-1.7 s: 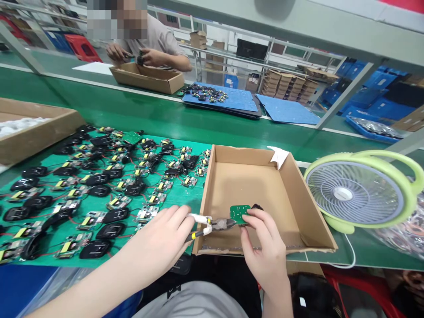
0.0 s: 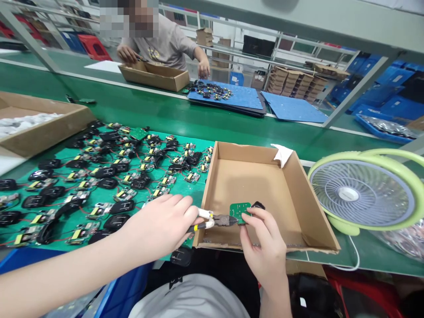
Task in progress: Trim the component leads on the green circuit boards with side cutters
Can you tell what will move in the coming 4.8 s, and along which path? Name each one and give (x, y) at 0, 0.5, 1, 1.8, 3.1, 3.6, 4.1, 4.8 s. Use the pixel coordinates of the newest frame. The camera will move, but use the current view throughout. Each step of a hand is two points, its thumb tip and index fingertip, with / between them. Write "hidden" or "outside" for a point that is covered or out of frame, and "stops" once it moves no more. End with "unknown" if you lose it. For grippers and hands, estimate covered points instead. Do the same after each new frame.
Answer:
side cutters with black and yellow taped handles: (207, 220) (207, 221) (207, 221) (207, 220) (191, 210) (208, 219) (208, 220) (206, 216)
left hand: (189, 217)/(188, 221) (191, 217)/(188, 223) (192, 218)/(188, 223) (186, 214)/(188, 221) (180, 225)/(173, 231) (186, 229)/(195, 226) (184, 229)/(192, 224) (183, 223)/(188, 225)
right hand: (249, 223)/(240, 219) (249, 224)/(239, 220) (248, 224)/(239, 219) (249, 224)/(239, 220) (249, 224)/(244, 215) (246, 226)/(237, 225) stops

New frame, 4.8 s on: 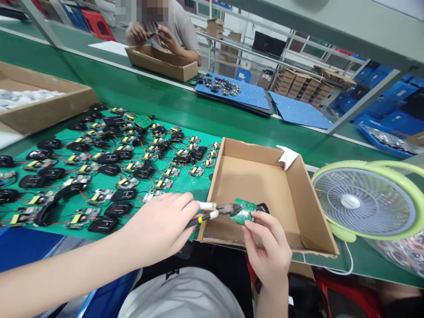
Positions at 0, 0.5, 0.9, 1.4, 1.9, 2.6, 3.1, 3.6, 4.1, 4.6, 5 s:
side cutters with black and yellow taped handles: (211, 211) (200, 199) (207, 212) (213, 216) (214, 217) (216, 216) (209, 213) (200, 209) (205, 210) stops
green circuit board with black plug: (244, 211) (246, 218) (248, 220) (240, 216) stops
left hand: (188, 216)/(192, 219) (200, 211)/(196, 226) (199, 228)/(201, 230) (189, 220)/(199, 218) (188, 221)/(199, 222) (194, 214)/(202, 216) unknown
right hand: (252, 226)/(244, 225) (256, 229)/(256, 227) (259, 229)/(260, 227) (252, 229)/(244, 225) (251, 228)/(243, 224) (251, 227)/(242, 225) (254, 225)/(249, 223) (254, 226)/(247, 223) (251, 228)/(243, 223) stops

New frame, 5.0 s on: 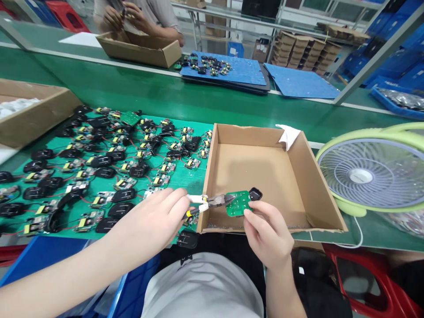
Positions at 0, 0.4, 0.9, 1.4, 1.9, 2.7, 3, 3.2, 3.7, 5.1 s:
side cutters with black and yellow taped handles: (202, 203) (205, 207) (205, 206) (205, 208) (206, 203) (205, 207) (204, 208) (204, 202) (196, 197) (204, 203)
green circuit board with black plug: (237, 203) (238, 202) (238, 204) (236, 206) (236, 205) (236, 205) (235, 206) (236, 206) (239, 206) (247, 224)
left hand: (177, 208)/(187, 212) (181, 209)/(185, 215) (180, 209)/(183, 215) (182, 208)/(183, 215) (184, 205)/(187, 208) (183, 209)/(185, 215) (182, 210)/(184, 218) (182, 204)/(184, 213) (175, 202)/(178, 210) (183, 207)/(187, 212)
right hand: (251, 214)/(241, 214) (251, 214)/(240, 213) (250, 215)/(239, 214) (249, 216)/(238, 217) (250, 216)/(240, 216) (248, 215)/(238, 217) (249, 216)/(238, 217) (250, 216)/(239, 215) (252, 214)/(247, 215) (261, 221)/(260, 223)

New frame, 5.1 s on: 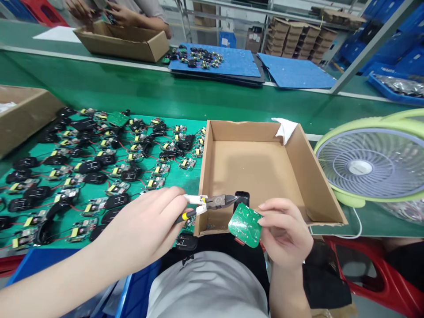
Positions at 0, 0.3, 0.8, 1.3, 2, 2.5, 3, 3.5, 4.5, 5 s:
side cutters with black and yellow taped handles: (200, 205) (202, 209) (207, 209) (213, 211) (214, 212) (214, 213) (214, 208) (216, 212) (215, 214) (208, 205)
left hand: (177, 211)/(183, 216) (175, 216)/(183, 220) (182, 214)/(189, 217) (189, 212)/(197, 216) (190, 212)/(197, 217) (188, 213)/(196, 219) (185, 213)/(194, 217) (187, 216)/(198, 217) (189, 219)/(195, 224) (185, 213)/(193, 213)
right hand: (260, 220)/(258, 223) (261, 219)/(259, 224) (262, 219)/(280, 217) (260, 222)/(278, 219) (258, 220)/(269, 224) (257, 221)/(267, 226) (256, 221)/(265, 228) (256, 220)/(264, 229) (256, 219)/(263, 229) (260, 219)/(270, 228)

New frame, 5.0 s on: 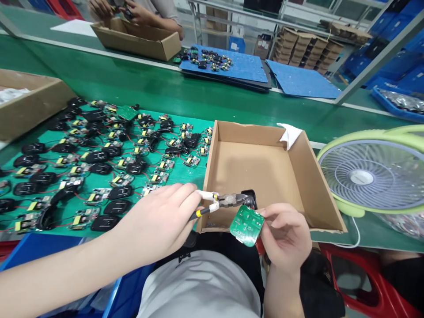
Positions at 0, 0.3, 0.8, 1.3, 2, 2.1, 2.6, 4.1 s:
side cutters with black and yellow taped handles: (212, 202) (215, 207) (215, 210) (215, 208) (210, 207) (211, 208) stops
green circuit board with black plug: (247, 225) (249, 227) (249, 230) (248, 227) (251, 224) (252, 224) (251, 224) (255, 227)
left hand: (189, 208)/(197, 209) (191, 212)/(199, 211) (189, 214)/(199, 216) (190, 210)/(196, 214) (188, 211)/(197, 209) (188, 212)/(197, 210) (186, 214)/(195, 212) (186, 213)/(192, 217)

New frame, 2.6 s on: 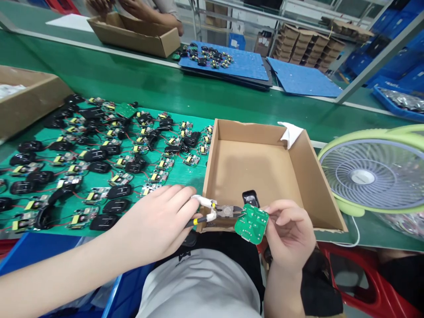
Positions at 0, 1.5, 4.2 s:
side cutters with black and yellow taped handles: (210, 210) (212, 210) outside
green circuit board with black plug: (252, 223) (256, 226) outside
left hand: (186, 214)/(196, 212) (186, 213)/(193, 217) outside/(12, 184)
right hand: (267, 216)/(276, 227) (270, 216)/(280, 227) (218, 185)/(213, 183)

